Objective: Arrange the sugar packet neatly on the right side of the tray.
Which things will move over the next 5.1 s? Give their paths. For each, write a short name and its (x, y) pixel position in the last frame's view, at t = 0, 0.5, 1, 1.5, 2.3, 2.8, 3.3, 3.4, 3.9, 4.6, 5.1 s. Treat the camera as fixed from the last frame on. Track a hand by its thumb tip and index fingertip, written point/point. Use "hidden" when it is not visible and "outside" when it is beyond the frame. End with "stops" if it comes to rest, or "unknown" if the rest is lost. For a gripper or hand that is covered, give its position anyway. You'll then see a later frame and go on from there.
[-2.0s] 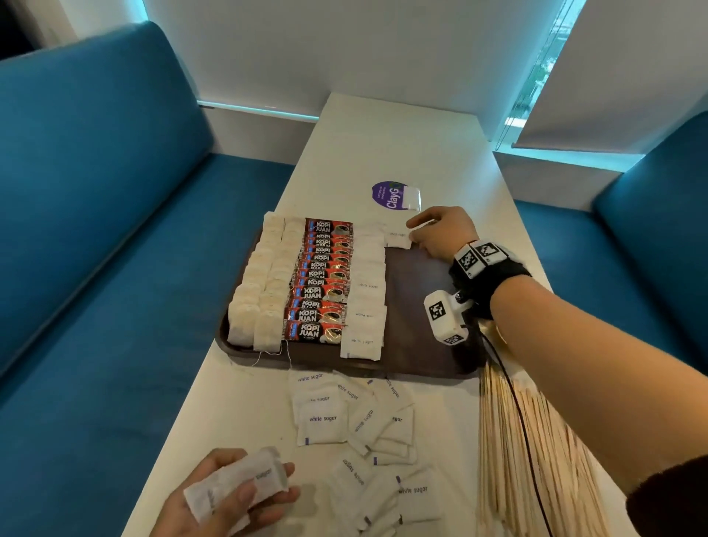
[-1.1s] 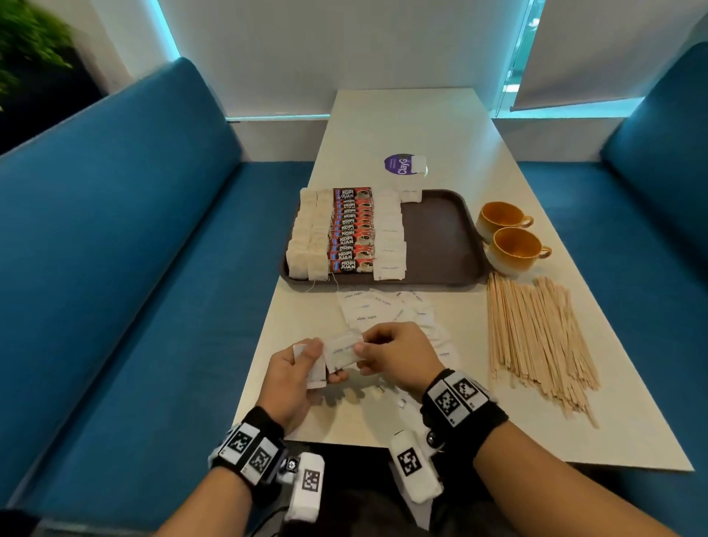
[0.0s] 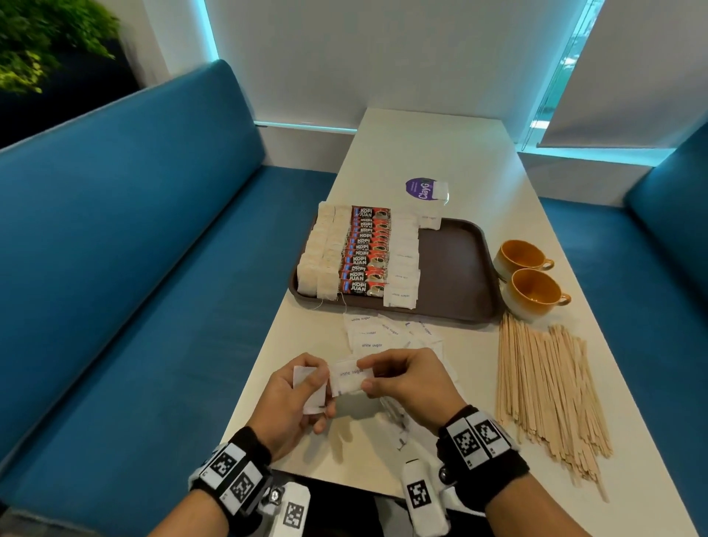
white sugar packet: (350, 375) (444, 217) (429, 224) (429, 224) (429, 224) (429, 224) (429, 224) (429, 224) hidden hidden hidden
white sugar packet: (310, 387) (324, 375) (332, 379) (333, 379) (341, 378) (357, 374) (386, 358) (412, 324) (443, 219) (431, 226) (432, 227)
bunch of white sugar packets: (393, 338) (393, 338) (393, 338) (393, 338) (393, 338) (393, 338) (393, 338) (393, 338) (414, 359) (403, 372) (394, 383)
white sugar packet: hidden hidden hidden hidden hidden hidden hidden hidden hidden (424, 350) (426, 332)
left hand: (328, 370)/(327, 374) (327, 381)/(334, 366) (340, 369)/(322, 390) (343, 396)/(340, 384) (333, 395)/(341, 377) (335, 390)/(334, 352) (345, 379)/(348, 366) (350, 359)/(354, 348) (422, 403)/(435, 346) unknown
right hand: (365, 390)/(361, 369) (452, 230)/(454, 218) (436, 229)/(435, 221) (447, 219)/(443, 214) (358, 377)/(347, 364) (372, 386)/(363, 356) (400, 369)/(397, 355) (424, 339)/(423, 327) (449, 232)/(448, 222) (436, 230)/(434, 221) (427, 317)/(424, 312)

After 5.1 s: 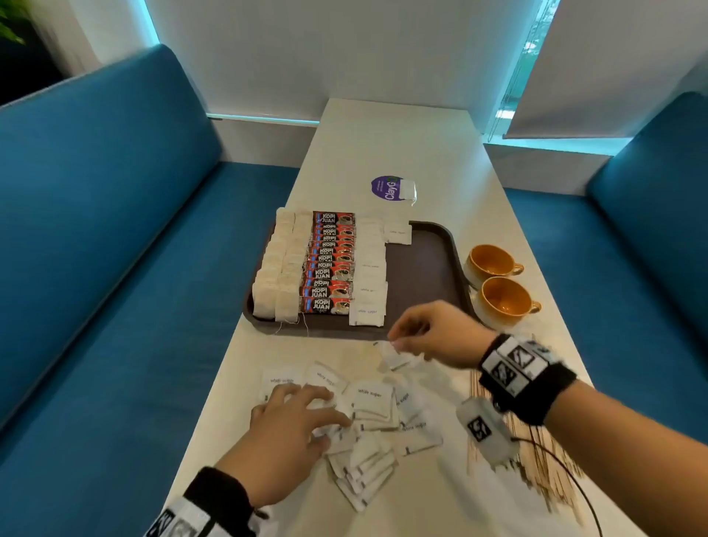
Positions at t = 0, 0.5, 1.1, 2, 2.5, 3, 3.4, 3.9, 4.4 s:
bunch of white sugar packets: (360, 426) (354, 437) (347, 436) (334, 442) (257, 425) (277, 440) (271, 446) (263, 415) (276, 415)
left hand: (337, 435)/(358, 429) (332, 419)/(328, 389) (336, 397)/(332, 385) (299, 463)/(312, 434) (270, 424)/(264, 410) (284, 452)/(291, 422) (278, 459)/(276, 435) (272, 411)/(268, 398) (288, 421)/(287, 390)
right hand: (394, 344)/(390, 338) (365, 404)/(372, 373) (374, 415)/(377, 381) (371, 432)/(370, 396) (369, 405)/(373, 394) (328, 396)/(330, 367) (323, 387)/(326, 357) (336, 446)/(330, 397) (340, 440)/(334, 415)

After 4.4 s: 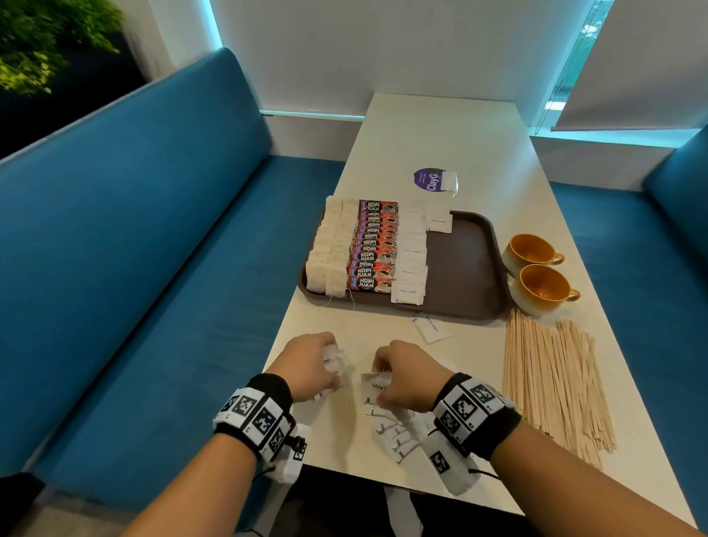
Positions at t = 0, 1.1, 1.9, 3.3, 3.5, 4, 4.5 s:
bunch of white sugar packets: (330, 368) (377, 376) (366, 358) (325, 389) (328, 389) stops
left hand: (338, 376)/(337, 351) (374, 335)/(403, 353) (378, 351)/(387, 334) (328, 368)/(331, 355) (316, 357)/(334, 354) (311, 353)/(336, 353) (325, 356)/(341, 356)
right hand: (383, 395)/(377, 375) (377, 366)/(383, 355) (378, 375)/(387, 364) (385, 420)/(375, 384) (387, 416)/(377, 384) (392, 394)/(399, 381) (332, 397)/(341, 370)

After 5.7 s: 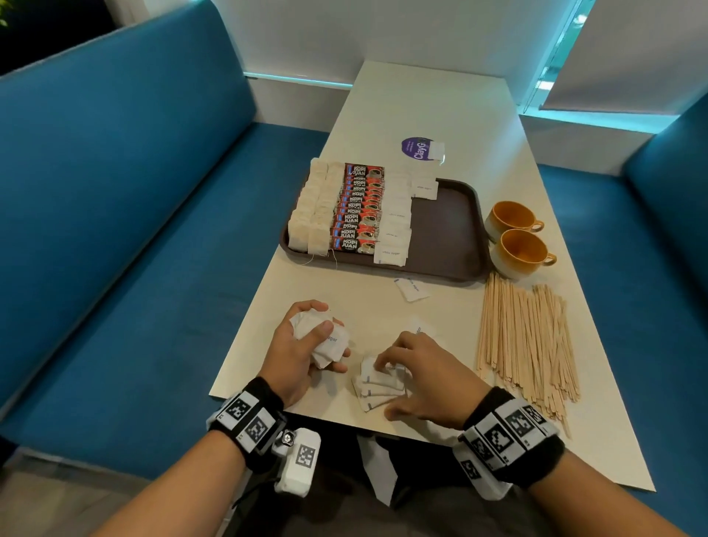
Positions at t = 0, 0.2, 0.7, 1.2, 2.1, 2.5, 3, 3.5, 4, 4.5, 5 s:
white sugar packet: (413, 289) (413, 289) (413, 289) (413, 289) (413, 289) (413, 289) (413, 289) (413, 289) (400, 293) (405, 326) (396, 326)
left hand: (330, 323)/(325, 308) (330, 322)/(325, 307) (326, 312)/(323, 303) (316, 301)/(327, 296) (336, 335)/(330, 304) (340, 333)/(329, 303) (316, 308)/(328, 302) (292, 295)/(328, 304) (330, 322)/(325, 302) (330, 321)/(326, 302) (336, 327)/(330, 300)
right hand: (381, 412)/(374, 367) (376, 390)/(371, 366) (375, 323)/(377, 325) (312, 352)/(313, 342) (403, 328)/(412, 326) (423, 359)/(426, 329) (410, 367)/(411, 349) (319, 343)/(330, 320) (370, 295)/(377, 297) (397, 339)/(394, 329) (394, 342)/(400, 322)

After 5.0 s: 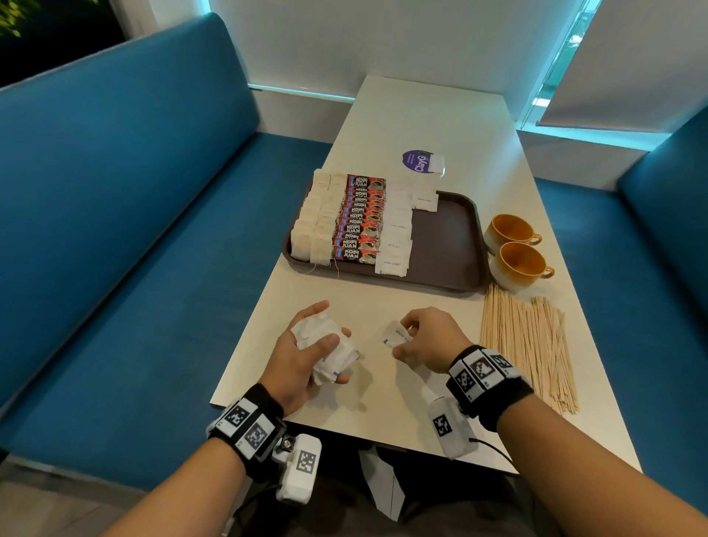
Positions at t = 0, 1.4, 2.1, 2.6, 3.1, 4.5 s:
bunch of white sugar packets: (325, 347) (353, 364) hidden hidden hidden (343, 351)
white sugar packet: (396, 335) (389, 337) hidden hidden (425, 203) (425, 203)
left hand: (338, 336)/(332, 309) (366, 359)/(370, 324) unknown

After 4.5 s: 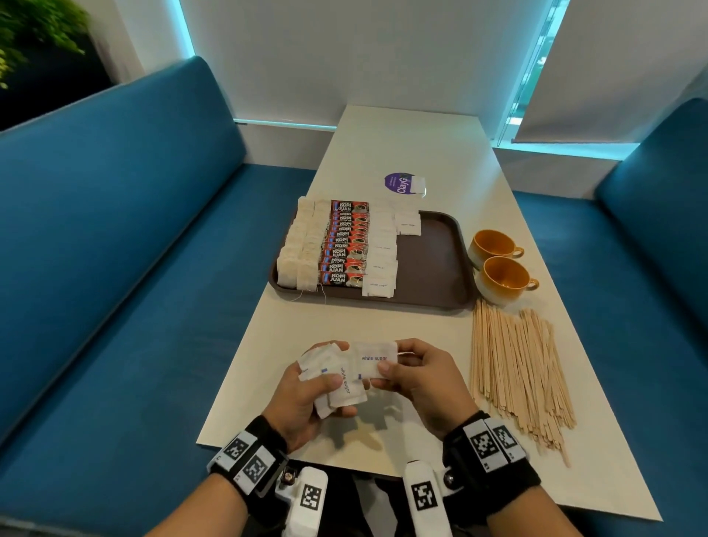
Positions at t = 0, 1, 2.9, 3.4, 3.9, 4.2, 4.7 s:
bunch of white sugar packets: (331, 379) (328, 377) (334, 354) (330, 404) (333, 376) stops
white sugar packet: (376, 359) (359, 383) (407, 229) stops
white sugar packet: hidden hidden hidden hidden hidden (352, 369) (371, 367)
left hand: (346, 382)/(347, 350) (340, 360)/(345, 347) (363, 371)/(351, 343) (342, 415)/(323, 383) (349, 389)/(348, 351) (359, 380)/(345, 354) (340, 352)/(342, 349)
right hand: (379, 369)/(384, 354) (368, 402)/(363, 371) (410, 233)/(418, 223) (414, 221)/(425, 218) (366, 343)/(367, 337) (359, 382)/(365, 359) (381, 370)/(373, 355)

